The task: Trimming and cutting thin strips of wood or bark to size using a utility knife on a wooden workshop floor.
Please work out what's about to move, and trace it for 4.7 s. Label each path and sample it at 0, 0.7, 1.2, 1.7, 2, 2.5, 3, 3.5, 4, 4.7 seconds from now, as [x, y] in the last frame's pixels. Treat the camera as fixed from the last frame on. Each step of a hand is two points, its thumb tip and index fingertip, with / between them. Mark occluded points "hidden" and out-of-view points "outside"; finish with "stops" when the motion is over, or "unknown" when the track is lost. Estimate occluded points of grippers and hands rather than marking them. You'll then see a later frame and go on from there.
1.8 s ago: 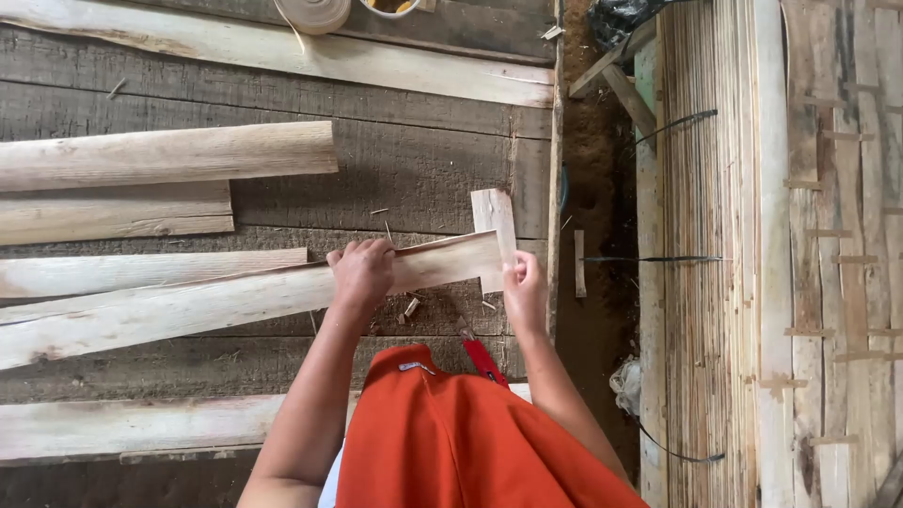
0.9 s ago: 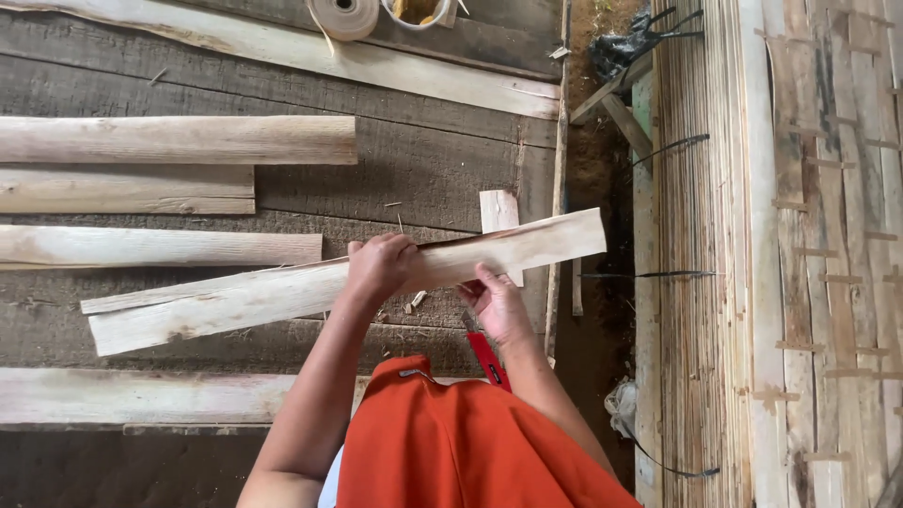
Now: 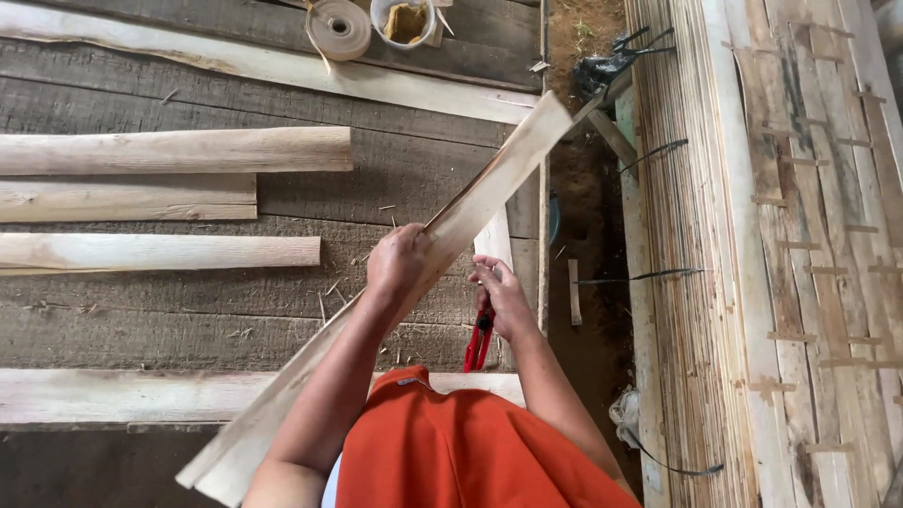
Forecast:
long wood veneer strip with dark edge: [395, 282] [407, 258] [413, 220] [423, 241] [439, 260] [445, 299] [455, 315] [470, 330] [511, 337] [524, 334]
short wood veneer piece: [494, 240] [491, 240] [488, 243] [461, 235] [452, 210] stops
red utility knife: [480, 336] [476, 324] [479, 318] [482, 310] [468, 333] [483, 345] [509, 334] [554, 393] [573, 338] [521, 265]
left hand: [420, 239]/[426, 228] [399, 236]/[404, 228] [396, 208]/[403, 197] [413, 228]/[420, 210] [427, 242]/[434, 227] [436, 294]/[434, 277] [451, 320]/[441, 297] [481, 362]/[447, 332] [522, 358]/[493, 340] [515, 357]/[512, 341]
right hand: [476, 268]/[476, 261] [479, 278]/[492, 272] [486, 278]/[509, 266] [470, 263]/[476, 260] [448, 286]/[454, 278] [462, 306]/[469, 300] [496, 287]/[497, 292] [523, 356]/[523, 359] [535, 302]/[536, 304] [518, 279]/[505, 265]

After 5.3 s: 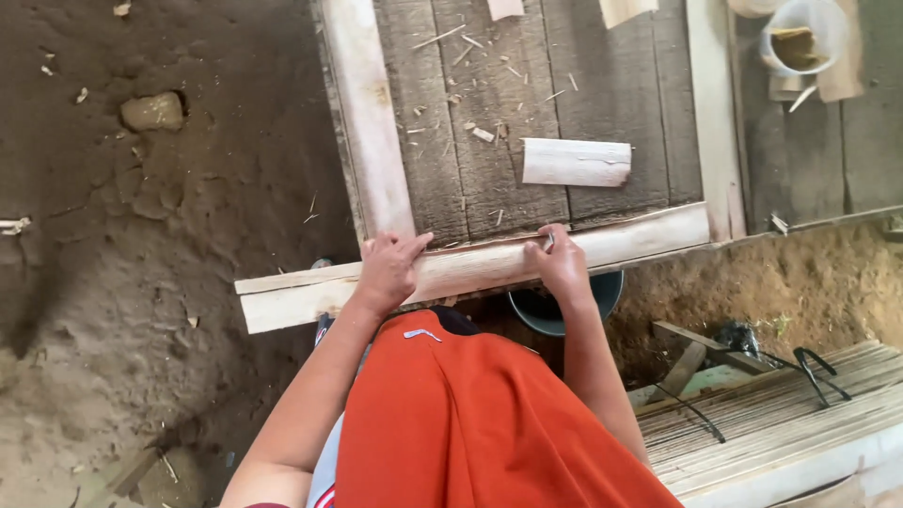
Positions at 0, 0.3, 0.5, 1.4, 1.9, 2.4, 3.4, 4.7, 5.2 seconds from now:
red utility knife: [549, 243] [553, 237] [552, 237] [439, 301] [431, 285] [428, 281] [428, 291] [427, 278] [425, 273]
left hand: [407, 263]/[433, 238] [414, 278]/[430, 245] [416, 278]/[430, 249] [419, 295]/[406, 250] stops
right hand: [528, 247]/[539, 234] [533, 244]/[540, 238] [531, 243]/[538, 239] [428, 299]/[425, 297] [420, 287]/[433, 288] [419, 285]/[432, 288] [426, 298]/[437, 301] [422, 284]/[433, 285] [421, 280]/[433, 283]

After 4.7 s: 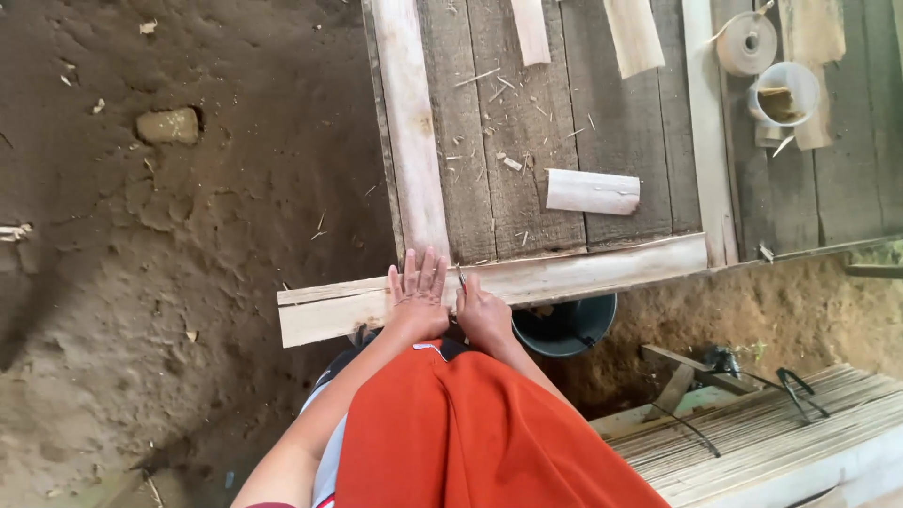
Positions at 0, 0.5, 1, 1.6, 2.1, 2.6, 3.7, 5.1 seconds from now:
red utility knife: [463, 286] [458, 283] [456, 308] [464, 318] [469, 293] [461, 286] [458, 291] [481, 303]
right hand: [459, 291]/[468, 294] [455, 289]/[464, 292] [462, 312]/[468, 315] [469, 326]/[477, 328] [464, 296]/[474, 300] [457, 293]/[466, 294] [457, 300]/[465, 302] [474, 313]/[485, 309]

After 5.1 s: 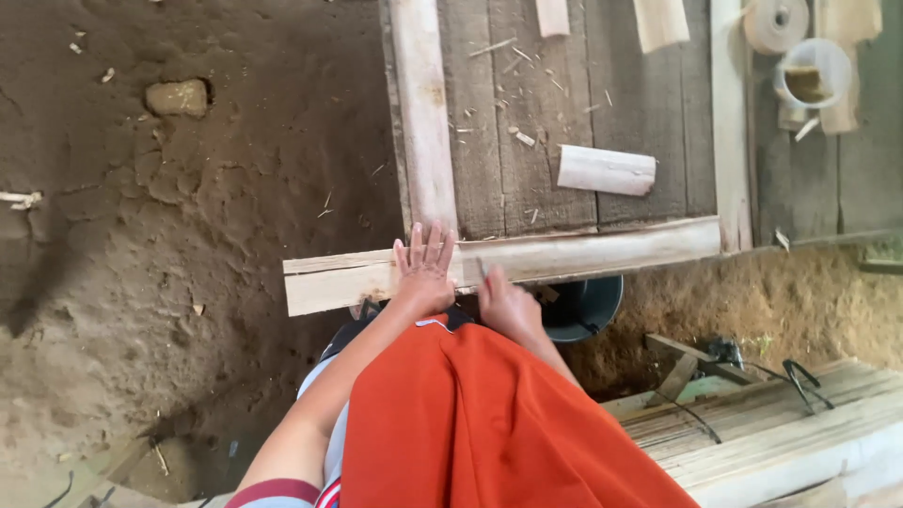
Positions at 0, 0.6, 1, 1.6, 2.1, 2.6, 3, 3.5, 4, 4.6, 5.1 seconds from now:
long wood veneer strip with dark edge: [504, 261] [512, 257] [554, 237] [533, 141] [537, 131] [576, 143] [572, 145] [569, 149] [568, 148] [573, 146] [577, 148]
short wood veneer piece: [607, 171] [607, 171] [607, 171] [607, 171] [605, 197] [600, 217] [600, 206] [606, 214] stops
red utility knife: [485, 281] [545, 235] [592, 214] [594, 194] [590, 183] [609, 203] [622, 192] [547, 164] [545, 166] [545, 172] [543, 189]
left hand: [454, 284]/[451, 236] [470, 246]/[459, 239] [502, 236]/[498, 227] [477, 143]/[470, 144] [481, 133]/[487, 124] [525, 117]/[532, 111] [524, 155]/[527, 118] [527, 167]/[530, 123] stops
right hand: [478, 290]/[490, 287] [532, 245]/[540, 243] [575, 227]/[580, 220] [592, 200]/[589, 198] [591, 195]/[591, 188] [604, 220]/[616, 206] [603, 186]/[618, 194] [540, 141]/[546, 148] [530, 154]/[545, 151] [524, 157]/[541, 156] [537, 175]/[541, 180]

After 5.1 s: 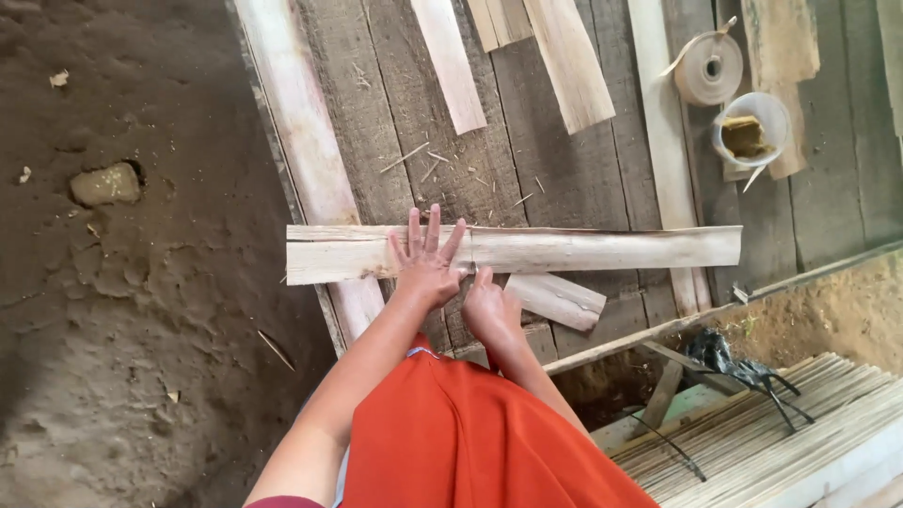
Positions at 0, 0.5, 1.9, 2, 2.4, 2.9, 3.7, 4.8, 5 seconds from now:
long wood veneer strip with dark edge: [514, 250] [517, 249] [588, 214] [574, 212] [565, 227] [550, 227] [573, 248] [334, 191] [358, 224]
short wood veneer piece: [556, 299] [556, 299] [556, 299] [556, 299] [556, 299] [553, 296] [549, 277] [541, 253] [538, 260]
red utility knife: [483, 303] [503, 360] [505, 331] [505, 331] [485, 316] [537, 293] [576, 309] [568, 274] [575, 266]
left hand: [463, 274]/[463, 224] [466, 274]/[464, 225] [506, 250]/[513, 239] [495, 250]/[503, 240] [473, 254]/[485, 247] [462, 273]/[468, 269] [442, 269]/[448, 270] [293, 190]/[289, 177] [314, 175]/[310, 183]
right hand: [474, 289]/[481, 287] [462, 327]/[469, 319] [517, 269]/[530, 262] [512, 282]/[509, 283] [479, 324]/[487, 310] [530, 310]/[546, 273] [578, 268]/[588, 261] [549, 292]/[573, 267] [560, 281]/[566, 278]

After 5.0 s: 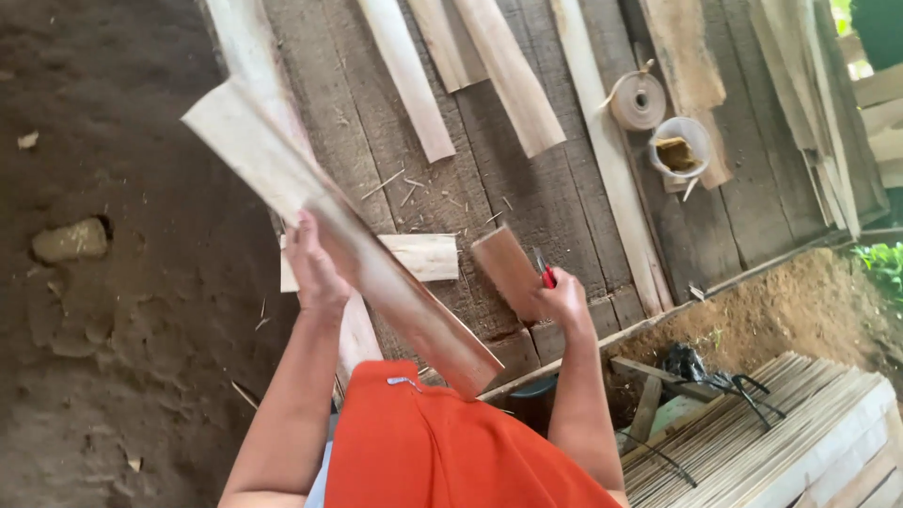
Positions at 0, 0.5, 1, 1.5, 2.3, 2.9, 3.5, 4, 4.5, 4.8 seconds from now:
long wood veneer strip with dark edge: [346, 243] [383, 256] [398, 242] [409, 248] [396, 224] [394, 217] [389, 213] [391, 215] stops
short wood veneer piece: [514, 272] [513, 206] stops
red utility knife: [547, 277] [435, 266] [518, 226] [458, 244] [389, 149] [372, 117] [366, 109] [370, 126] [387, 154] [395, 170]
split wood veneer piece with knot: [378, 260] [363, 258] [460, 170] [469, 146] stops
left hand: [305, 197]/[299, 209] [362, 239]/[356, 229] [390, 230]/[359, 217] [426, 256]/[404, 214] [425, 256]/[402, 215] [422, 253]/[397, 213] [418, 246]/[392, 204] [419, 249]/[392, 208] stops
right hand: [535, 292]/[541, 289] [433, 286]/[423, 235] [501, 235]/[520, 219] [430, 230]/[439, 203] [373, 137]/[384, 135] [374, 120]/[384, 116] [377, 125]/[381, 115] [383, 141]/[388, 128] [397, 166]/[400, 168] [403, 182]/[408, 183]

